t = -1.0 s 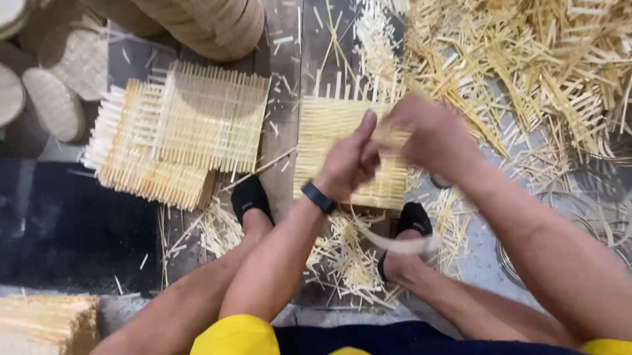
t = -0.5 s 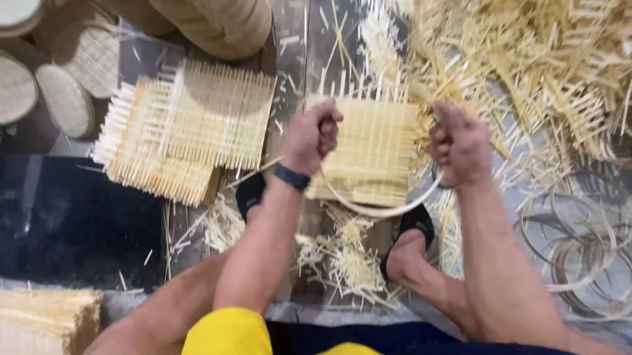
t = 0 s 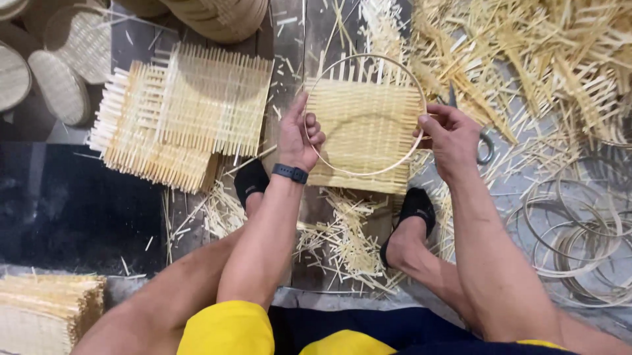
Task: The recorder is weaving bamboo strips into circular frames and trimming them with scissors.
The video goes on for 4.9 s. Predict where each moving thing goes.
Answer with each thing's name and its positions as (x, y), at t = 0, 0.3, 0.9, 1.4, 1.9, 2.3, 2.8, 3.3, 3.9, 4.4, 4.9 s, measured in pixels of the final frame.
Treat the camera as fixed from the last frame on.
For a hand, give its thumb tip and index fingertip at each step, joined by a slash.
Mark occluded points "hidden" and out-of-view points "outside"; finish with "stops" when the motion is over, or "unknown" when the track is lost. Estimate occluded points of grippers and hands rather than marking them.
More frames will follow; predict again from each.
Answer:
thin bamboo hoop: (365, 115) (353, 136) (356, 139) (360, 139) (368, 146) (369, 154) (364, 143) (382, 124) (369, 136) (364, 139) (374, 142)
woven bamboo mat: (361, 133) (361, 133) (361, 133) (361, 133) (370, 133) (381, 127) (372, 129) (416, 126) (405, 121) (395, 126) (405, 131)
large metal scissors: (462, 126) (462, 126) (462, 126) (462, 126) (462, 126) (462, 126) (462, 126) (462, 126) (453, 148) (427, 164) (415, 135)
round wooden mold with handle: hidden hidden hidden hidden hidden hidden hidden (382, 115) (371, 133) (366, 137) (377, 140)
left hand: (302, 97)/(309, 101) (307, 135)/(303, 129) (312, 137)/(305, 133) (315, 136)/(310, 134) (340, 111)/(333, 101) (360, 97)/(359, 100) (362, 93)/(356, 97) (370, 153)/(381, 148) (382, 150)/(350, 104) (383, 160)/(357, 115) (382, 162)/(368, 116)
right hand: (422, 119)/(425, 108) (399, 133)/(405, 125) (402, 136)/(408, 132) (404, 139)/(410, 136) (361, 164)/(367, 133) (350, 159)/(352, 139) (388, 93)/(382, 97) (494, 162)/(497, 156) (435, 177)/(449, 175) (416, 179)/(432, 171) (417, 151)/(436, 138)

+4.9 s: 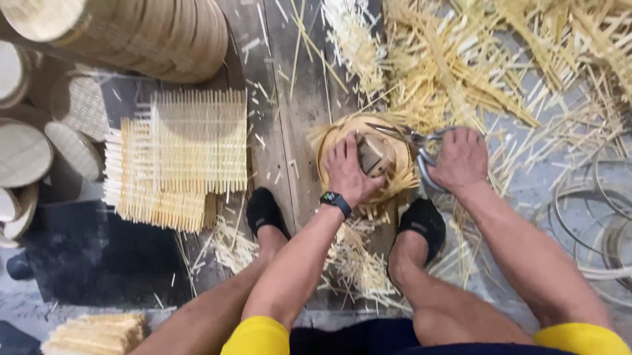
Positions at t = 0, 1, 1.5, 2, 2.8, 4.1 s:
thin bamboo hoop: (365, 158) (355, 163) (357, 167) (356, 164) (354, 166) (350, 167)
woven bamboo mat: (365, 160) (353, 164) stops
large metal scissors: (415, 140) (416, 138) (409, 143) (410, 139) (411, 141) (426, 151)
round wooden mold with handle: (369, 155) (360, 160) (361, 165) (362, 163) (358, 164) (356, 164)
left hand: (380, 176)/(353, 131) (376, 197)/(359, 133) (364, 191)/(358, 138) (378, 186)/(363, 141) (363, 188)/(329, 137) (350, 192)/(343, 139)
right hand: (424, 155)/(446, 137) (445, 155)/(456, 153) (429, 159)/(440, 144) (428, 152)/(441, 143) (435, 154)/(445, 149) (433, 156)/(446, 144)

